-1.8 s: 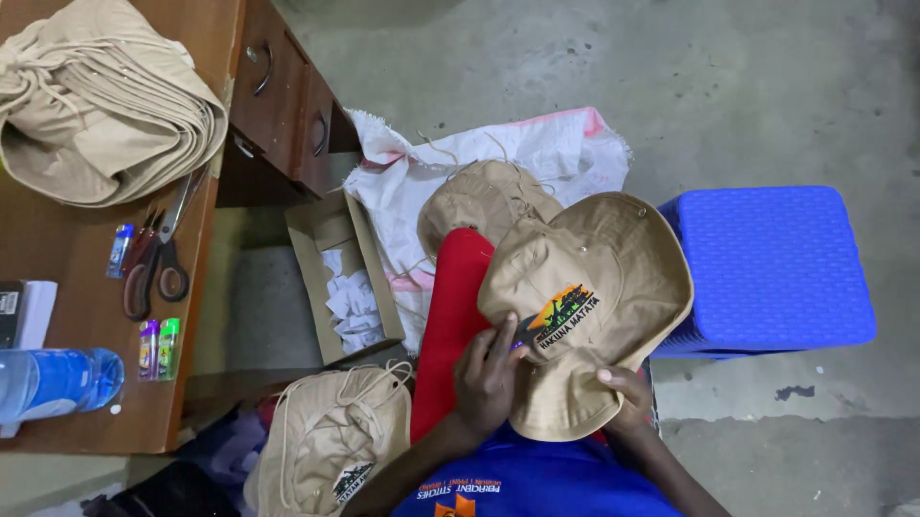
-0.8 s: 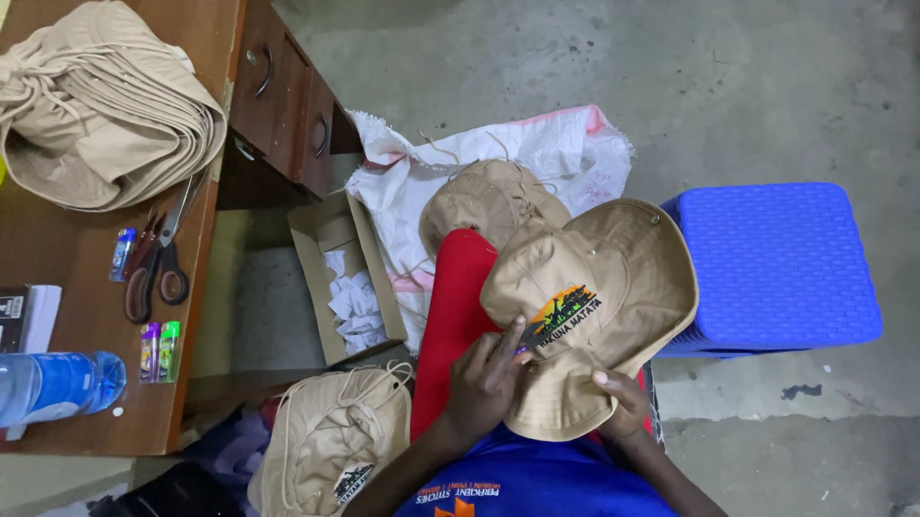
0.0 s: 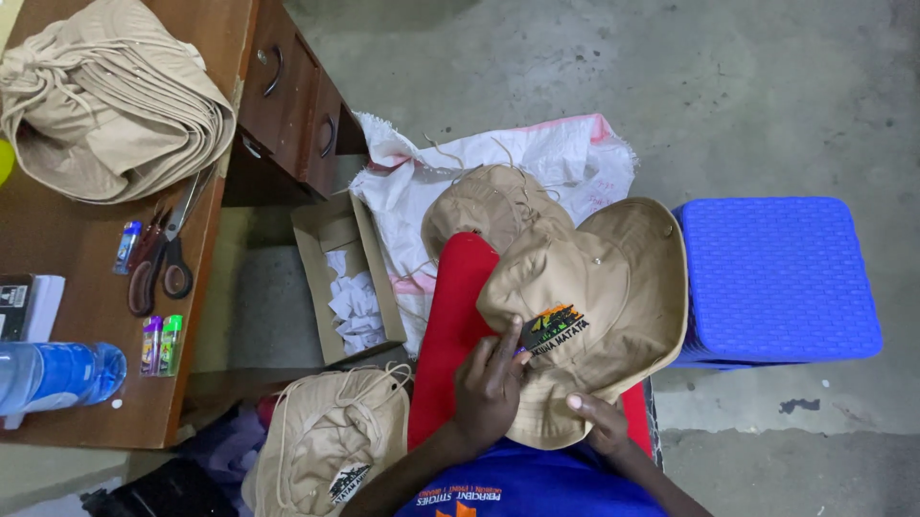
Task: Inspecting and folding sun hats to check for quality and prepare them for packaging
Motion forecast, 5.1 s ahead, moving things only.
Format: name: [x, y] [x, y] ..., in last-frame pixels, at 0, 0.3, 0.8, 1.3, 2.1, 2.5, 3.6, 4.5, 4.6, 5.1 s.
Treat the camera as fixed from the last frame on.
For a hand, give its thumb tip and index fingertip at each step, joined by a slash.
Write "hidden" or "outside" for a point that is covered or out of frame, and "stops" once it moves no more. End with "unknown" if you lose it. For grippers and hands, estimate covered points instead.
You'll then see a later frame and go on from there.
beige sun hat with embroidered logo: [581, 314] [577, 315] [579, 315] [575, 314] [567, 323] [567, 322] [565, 322] [564, 325] [564, 325] [556, 318]
purple thread snips: [520, 349] [525, 348] [520, 344] [515, 342] [506, 341] [494, 340] [493, 341] [503, 343] [504, 347] [509, 341]
left hand: [522, 353]/[513, 321] [528, 351]/[518, 320] [520, 347]/[514, 316] [514, 346]/[511, 314] [510, 348]/[531, 327] [498, 344]/[509, 327] [495, 347]/[507, 327] [508, 352]/[514, 323] stops
right hand: [570, 399]/[564, 365] [576, 420]/[577, 399] [575, 415]/[579, 395] [575, 414]/[576, 396] [584, 398]/[557, 382] [586, 398]/[569, 377] [590, 410]/[588, 394] [569, 400]/[552, 397] [572, 402]/[562, 423] [584, 393]/[569, 397]

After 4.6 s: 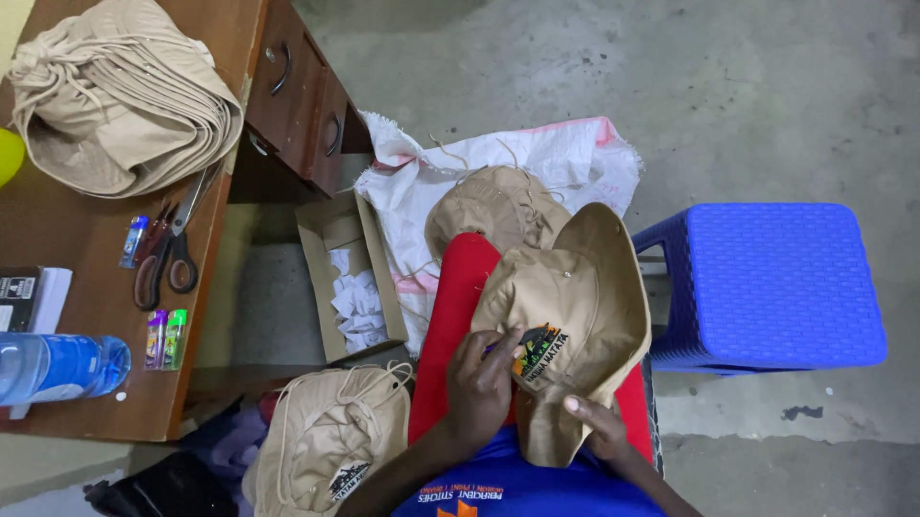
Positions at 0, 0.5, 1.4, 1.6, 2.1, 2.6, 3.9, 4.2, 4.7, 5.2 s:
right hand: [573, 403]/[562, 424] [585, 395]/[570, 398] [573, 391]/[566, 347] [568, 391]/[555, 347] [570, 385]/[559, 359] [574, 389]/[566, 342] [577, 396]/[575, 374] [565, 378]/[554, 362] [566, 368]/[564, 341] [564, 368]/[558, 350]

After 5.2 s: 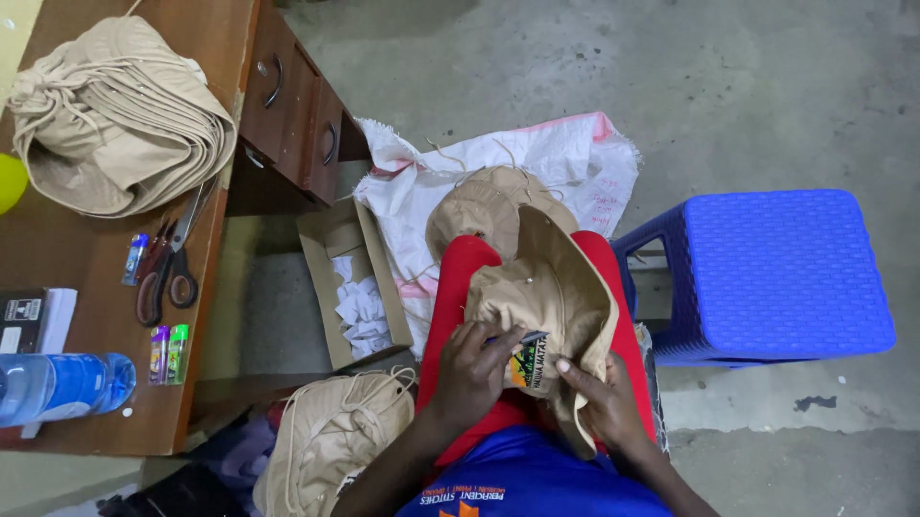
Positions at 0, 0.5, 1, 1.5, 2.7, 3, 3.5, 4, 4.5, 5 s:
purple thread snips: [505, 340] [506, 342] [506, 342] [504, 338] [505, 339] [507, 338] [506, 338] [508, 328] [538, 360] [481, 329]
left hand: [506, 345]/[522, 325] [508, 352]/[516, 324] [510, 350]/[518, 324] [508, 351]/[523, 322] [505, 339]/[523, 328] [502, 340]/[527, 330] [509, 341]/[524, 325] [504, 337]/[512, 310] [523, 337]/[538, 342] [490, 331]/[488, 288]
right hand: [558, 364]/[552, 347] [574, 360]/[576, 331] [574, 374]/[575, 347] [573, 387]/[573, 360] [578, 363]/[576, 351] [582, 363]/[580, 346] [582, 365]/[578, 345] [576, 357]/[575, 339] [570, 360]/[567, 341] [577, 353]/[565, 346]

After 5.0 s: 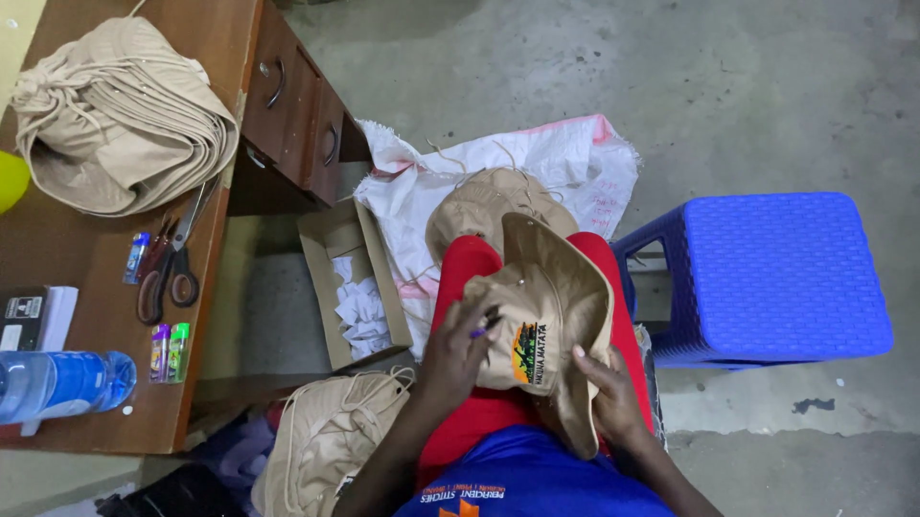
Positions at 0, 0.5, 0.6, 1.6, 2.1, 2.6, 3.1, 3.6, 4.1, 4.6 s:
purple thread snips: [483, 327] [502, 338] [503, 339] [501, 344] [507, 342] [505, 340] [509, 340] [510, 350] stops
left hand: [492, 329]/[490, 287] [516, 357]/[525, 324] [513, 354]/[526, 326] [514, 357]/[528, 326] [518, 357]/[533, 330] [521, 348]/[532, 330] [516, 346]/[535, 332] [525, 363]/[537, 336] stops
right hand: [578, 352]/[567, 345] [580, 365]/[572, 349] [584, 365]/[577, 350] [588, 343]/[574, 320] [587, 375]/[587, 347] [592, 358]/[588, 338] [587, 349]/[580, 330] [592, 342]/[582, 324] [589, 341]/[577, 323] [592, 347]/[586, 327]

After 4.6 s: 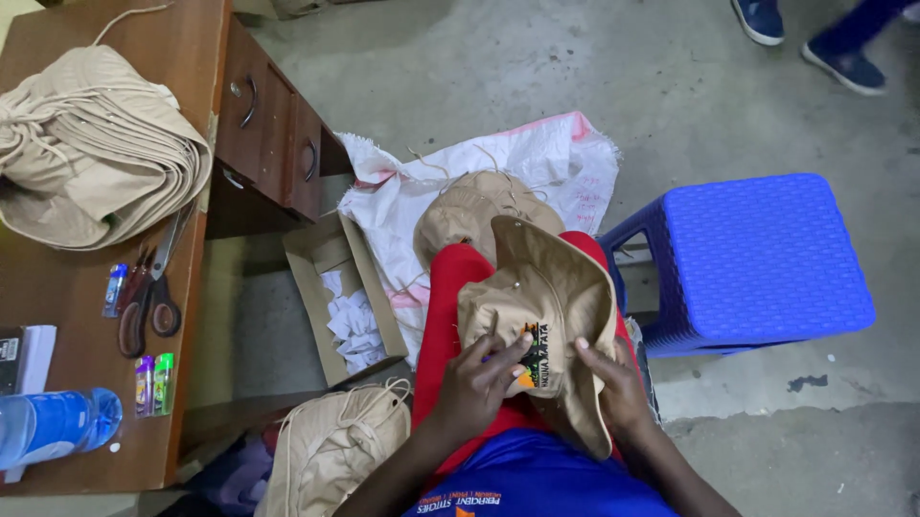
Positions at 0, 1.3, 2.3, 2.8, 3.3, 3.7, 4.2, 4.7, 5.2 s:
right hand: [581, 345]/[574, 325] [566, 345]/[555, 328] [567, 346]/[556, 327] [565, 345]/[553, 330] [566, 347]/[547, 340] [567, 374]/[565, 344] [563, 351]/[552, 342] [571, 319]/[560, 314] [572, 316]/[559, 314]

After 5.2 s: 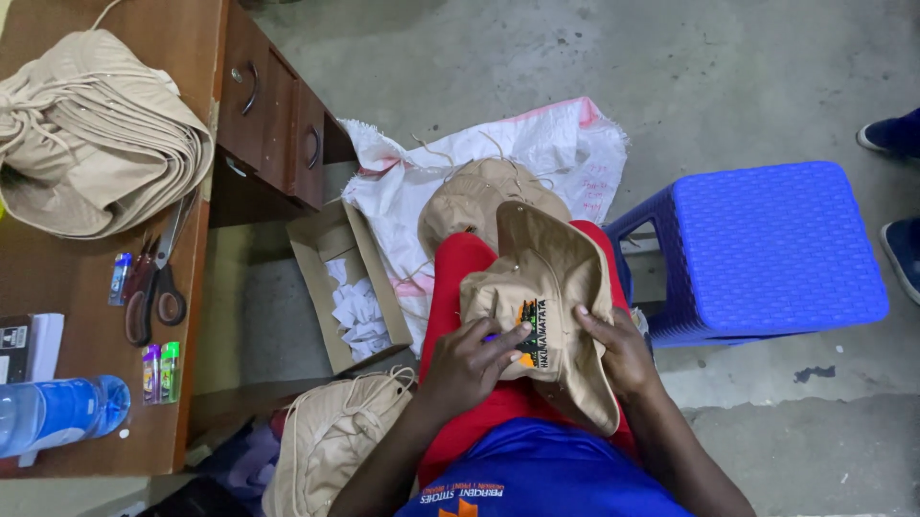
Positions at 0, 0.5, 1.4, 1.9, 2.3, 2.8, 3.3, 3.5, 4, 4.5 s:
beige sun hat with embroidered logo: [542, 310] [541, 309] [528, 303] [531, 297] [563, 300] [544, 305] [548, 307] [542, 306] [548, 315] [552, 316]
purple thread snips: [499, 339] [498, 343] [502, 322] [550, 379] [566, 398] [432, 331] [486, 338] [501, 339] [502, 341] [508, 336]
left hand: [518, 351]/[531, 330] [517, 355]/[527, 329] [510, 323]/[508, 294] [566, 387]/[576, 332] [559, 396]/[603, 372] [483, 316]/[480, 278] [509, 342]/[498, 295] [510, 347]/[510, 311] [507, 350]/[504, 317] [501, 350]/[509, 317]
right hand: [577, 306]/[563, 304] [578, 308]/[565, 306] [595, 375]/[555, 297] [623, 308]/[557, 364] [592, 328]/[584, 325] [581, 339]/[570, 326] [580, 335]/[566, 314] [576, 368]/[572, 344] [584, 349]/[561, 332] [583, 357]/[564, 334]

